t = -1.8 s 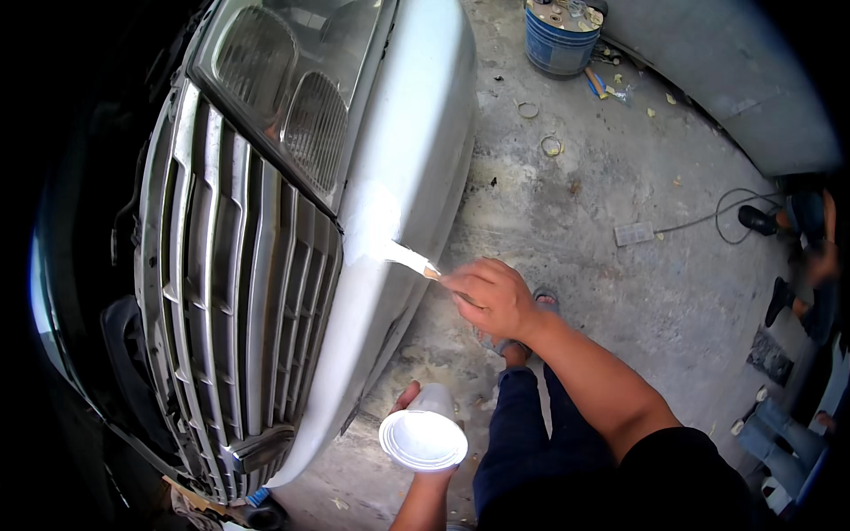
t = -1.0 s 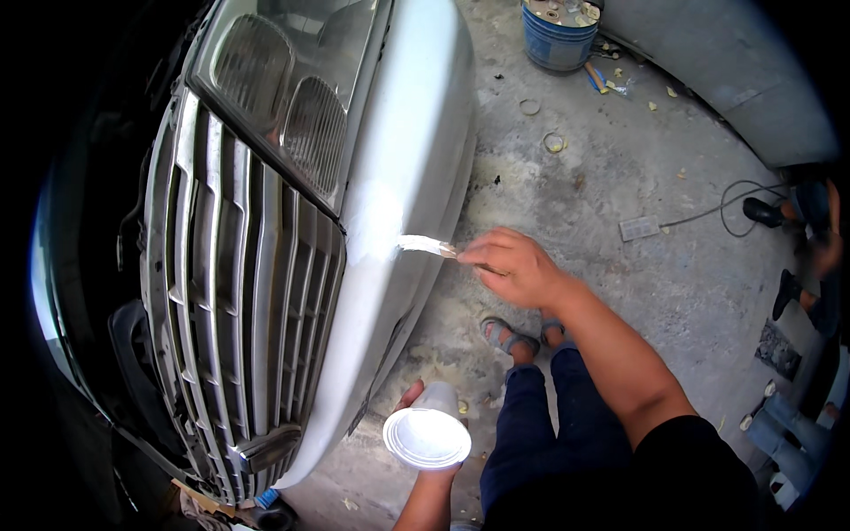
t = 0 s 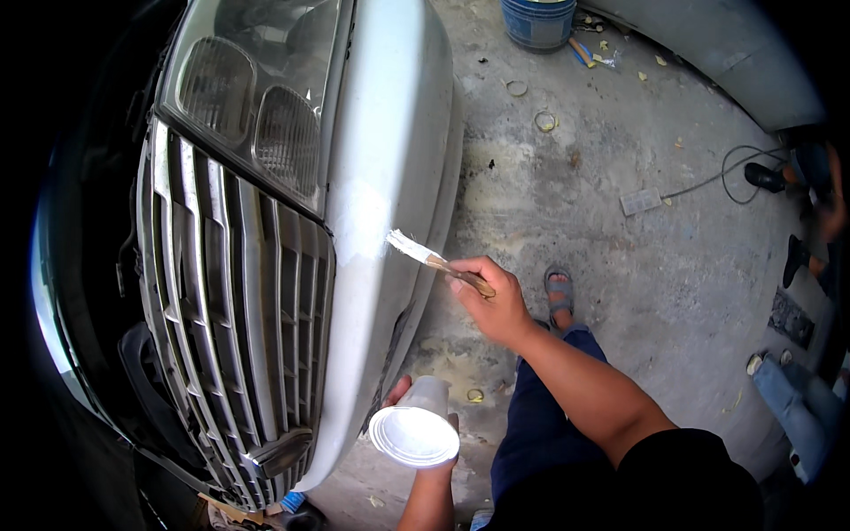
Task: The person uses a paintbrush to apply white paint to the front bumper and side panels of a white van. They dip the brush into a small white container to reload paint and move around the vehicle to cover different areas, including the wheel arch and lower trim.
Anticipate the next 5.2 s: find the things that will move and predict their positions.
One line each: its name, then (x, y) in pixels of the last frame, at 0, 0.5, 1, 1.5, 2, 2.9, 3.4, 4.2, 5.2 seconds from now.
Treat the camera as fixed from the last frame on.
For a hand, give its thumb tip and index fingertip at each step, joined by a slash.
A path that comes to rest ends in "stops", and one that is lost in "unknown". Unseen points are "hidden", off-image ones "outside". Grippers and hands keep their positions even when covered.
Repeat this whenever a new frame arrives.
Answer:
small wooden-handled paintbrush: (440, 264) (431, 295) (392, 285) (396, 283) (436, 289) (555, 270) (714, 189) (703, 70) outside
white plastic paint cup: (417, 426) (415, 423) (413, 425) (415, 426) (415, 424) (441, 415) (658, 316) (598, 75) (601, 54)
left hand: (459, 410)/(391, 389) (457, 409)/(389, 385) (456, 410)/(382, 386) (454, 411)/(384, 386) (456, 406)/(388, 384) (488, 395)/(438, 363) (681, 313)/(666, 246) (630, 98)/(583, 41) (607, 54)/(581, 44)
right hand: (454, 288)/(453, 274) (447, 304)/(448, 290) (415, 310)/(406, 291) (424, 307)/(412, 291) (456, 311)/(445, 293) (581, 280)/(571, 274) (732, 194)/(724, 195) (722, 77)/(714, 76) (639, 5)/outside

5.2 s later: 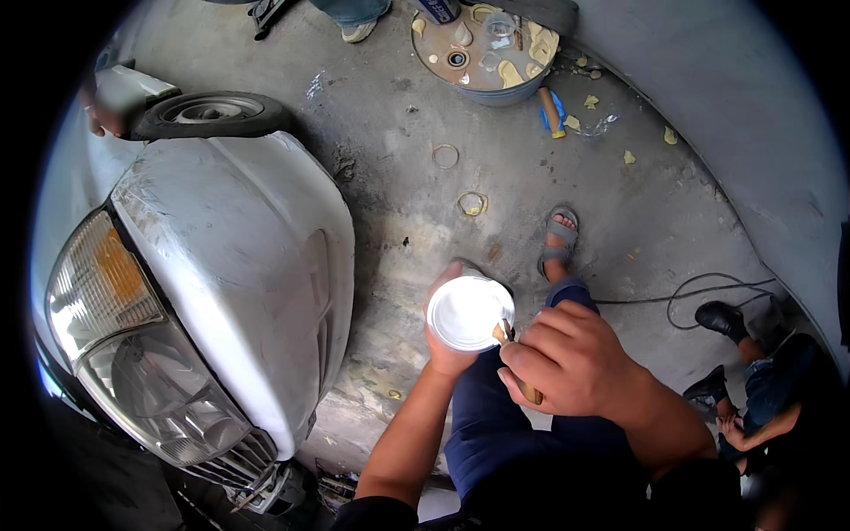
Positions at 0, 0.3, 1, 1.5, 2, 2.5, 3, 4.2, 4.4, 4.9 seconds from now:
small wooden-handled paintbrush: (505, 340) (519, 304) (561, 242) (473, 176) (346, 150) (371, 206) (371, 213) (377, 209) (372, 232) (376, 244)
white plastic paint cup: (470, 313) (488, 287) (472, 259) (396, 287) (356, 315) (350, 304) (351, 299) (348, 302) (346, 303) (344, 309)
left hand: (484, 308)/(459, 272) (505, 288)/(475, 245) (492, 270)/(462, 235) (432, 280)/(394, 255) (381, 307)/(339, 298) (374, 297)/(336, 285) (376, 295)/(335, 282) (370, 302)/(325, 290) (369, 301)/(322, 291) (365, 309)/(326, 293)
right hand: (517, 368)/(523, 360) (523, 332)/(531, 317) (600, 220)/(593, 236) (493, 164)/(490, 171) (352, 150)/(350, 151) (380, 207)/(378, 207) (378, 211)/(377, 216) (381, 211)/(379, 220) (380, 224)/(379, 233) (384, 233)/(383, 242)

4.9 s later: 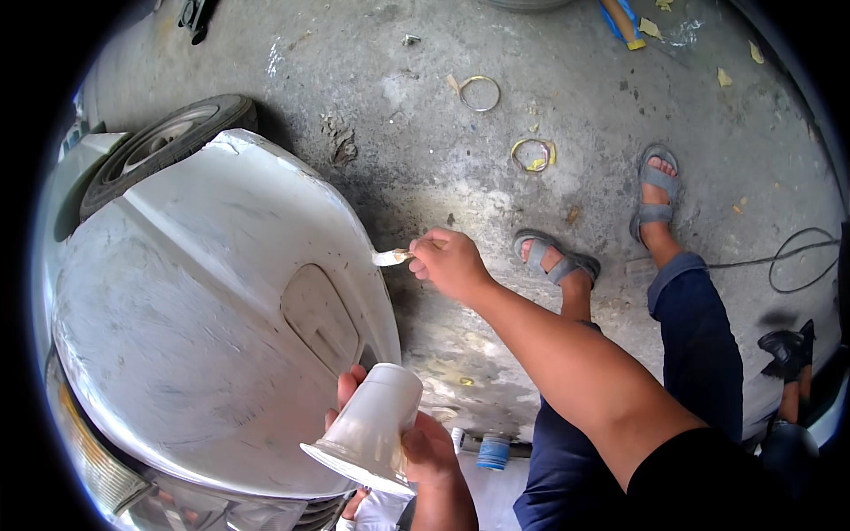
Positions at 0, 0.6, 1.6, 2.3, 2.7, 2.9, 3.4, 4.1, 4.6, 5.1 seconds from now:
small wooden-handled paintbrush: (405, 255) (407, 279) (403, 282) (403, 273) (374, 194) (335, 155) (327, 162) (331, 147) (359, 162) (237, 115)
white plastic paint cup: (368, 429) (367, 442) (369, 451) (369, 458) (380, 456) (380, 455) (377, 450) (385, 464) (345, 439) (305, 407)
left hand: (404, 427)/(332, 396) (399, 442)/(327, 415) (400, 452)/(332, 431) (404, 460)/(328, 433) (413, 459)/(336, 431) unknown
right hand: (414, 235)/(415, 248) (414, 274)/(415, 284) (416, 276)/(413, 286) (412, 255)/(409, 268) (383, 186)/(385, 193) (342, 155)/(345, 158) (331, 156)/(338, 155) (341, 135)/(345, 141) (355, 141)/(365, 151) (240, 100)/(250, 109)

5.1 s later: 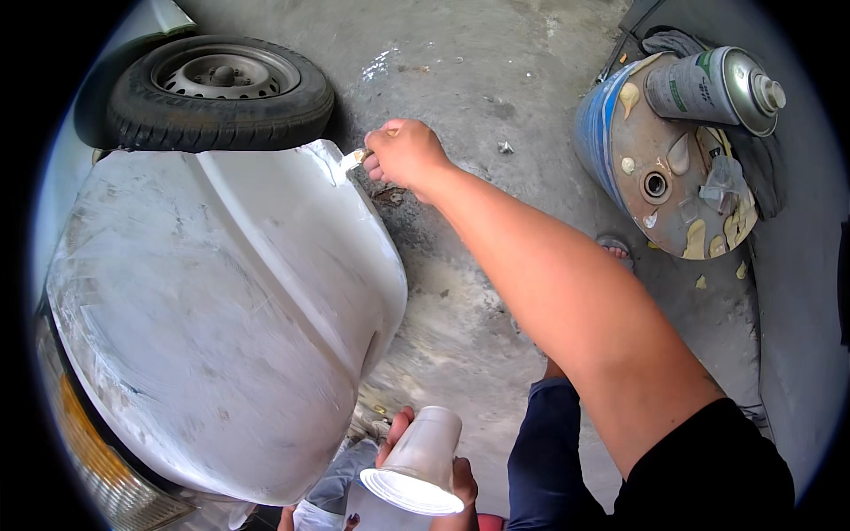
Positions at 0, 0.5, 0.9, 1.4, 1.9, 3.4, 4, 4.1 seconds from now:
small wooden-handled paintbrush: (363, 155) (370, 172) (377, 174) (434, 217) (571, 377) hidden hidden hidden
white plastic paint cup: (420, 462) (419, 458) (414, 460) (426, 500) outside outside hidden hidden
left hand: (467, 460)/(377, 439) (465, 457)/(378, 434) (458, 457)/(375, 436) (469, 494)/(384, 471) outside outside unknown
right hand: (376, 146)/(375, 157) (383, 161)/(386, 174) (387, 164)/(389, 170) (447, 210)/(445, 213) (596, 372)/(589, 369) unknown

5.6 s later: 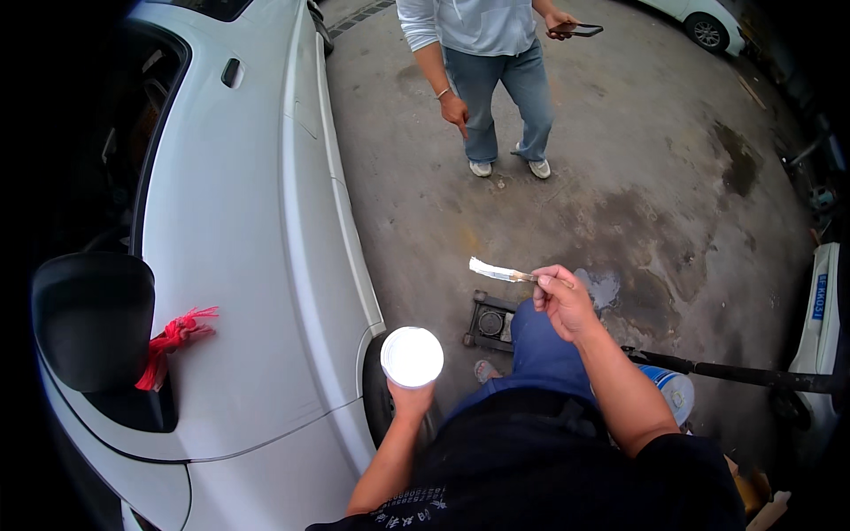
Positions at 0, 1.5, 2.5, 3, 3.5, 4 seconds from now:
small wooden-handled paintbrush: (521, 276) (380, 48) (391, 22) (374, 46) (369, 86) (356, 104)
white plastic paint cup: (412, 357) (383, 82) (387, 57) (378, 80) (375, 114) (375, 134)
left hand: (435, 366)/(411, 344) (393, 85)/(372, 77) (398, 52)/(382, 58) (388, 76)/(373, 81) (383, 110)/(370, 114) (381, 127)/(374, 136)
right hand: (542, 279)/(535, 276) (386, 48)/(381, 46) (390, 17)/(396, 18) (373, 42)/(378, 44) (365, 82)/(370, 83) (356, 99)/(358, 100)

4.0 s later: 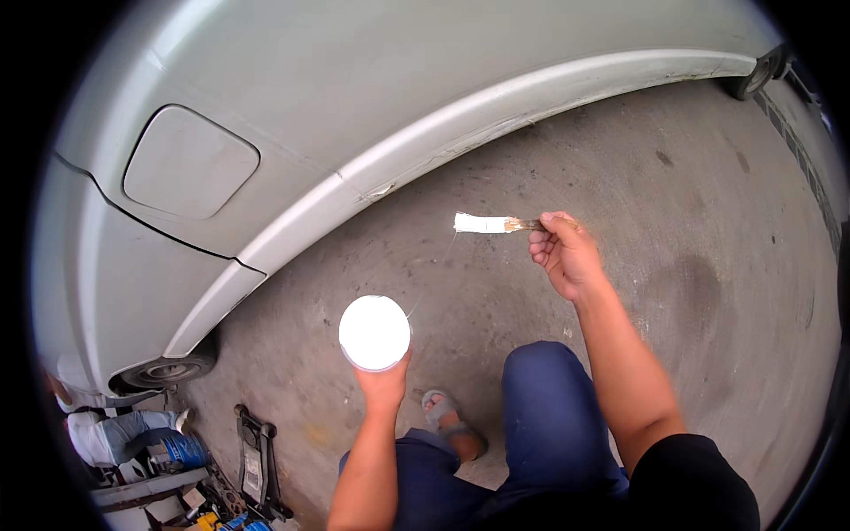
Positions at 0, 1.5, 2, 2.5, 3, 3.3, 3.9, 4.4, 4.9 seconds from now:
small wooden-handled paintbrush: (518, 224) (410, 208) (408, 218) (395, 213) (422, 204) (407, 213) (476, 170) (484, 169) (503, 158)
white plastic paint cup: (375, 333) (329, 378) (332, 377) (334, 375) (335, 376) (338, 375) (344, 367) stops
left hand: (407, 343)/(375, 325) (359, 376)/(328, 366) (364, 374)/(328, 364) (366, 375)/(330, 364) (368, 376)/(332, 365) (372, 374)/(333, 363) (377, 367)/(340, 356) (377, 364)/(342, 353) (381, 364)/(345, 352)
right hand: (545, 216)/(541, 225) (434, 232)/(415, 216) (428, 242)/(410, 224) (421, 241)/(402, 223) (448, 228)/(426, 216) (437, 235)/(415, 225) (494, 188)/(482, 177) (500, 187)/(489, 177) (513, 176)/(500, 166)

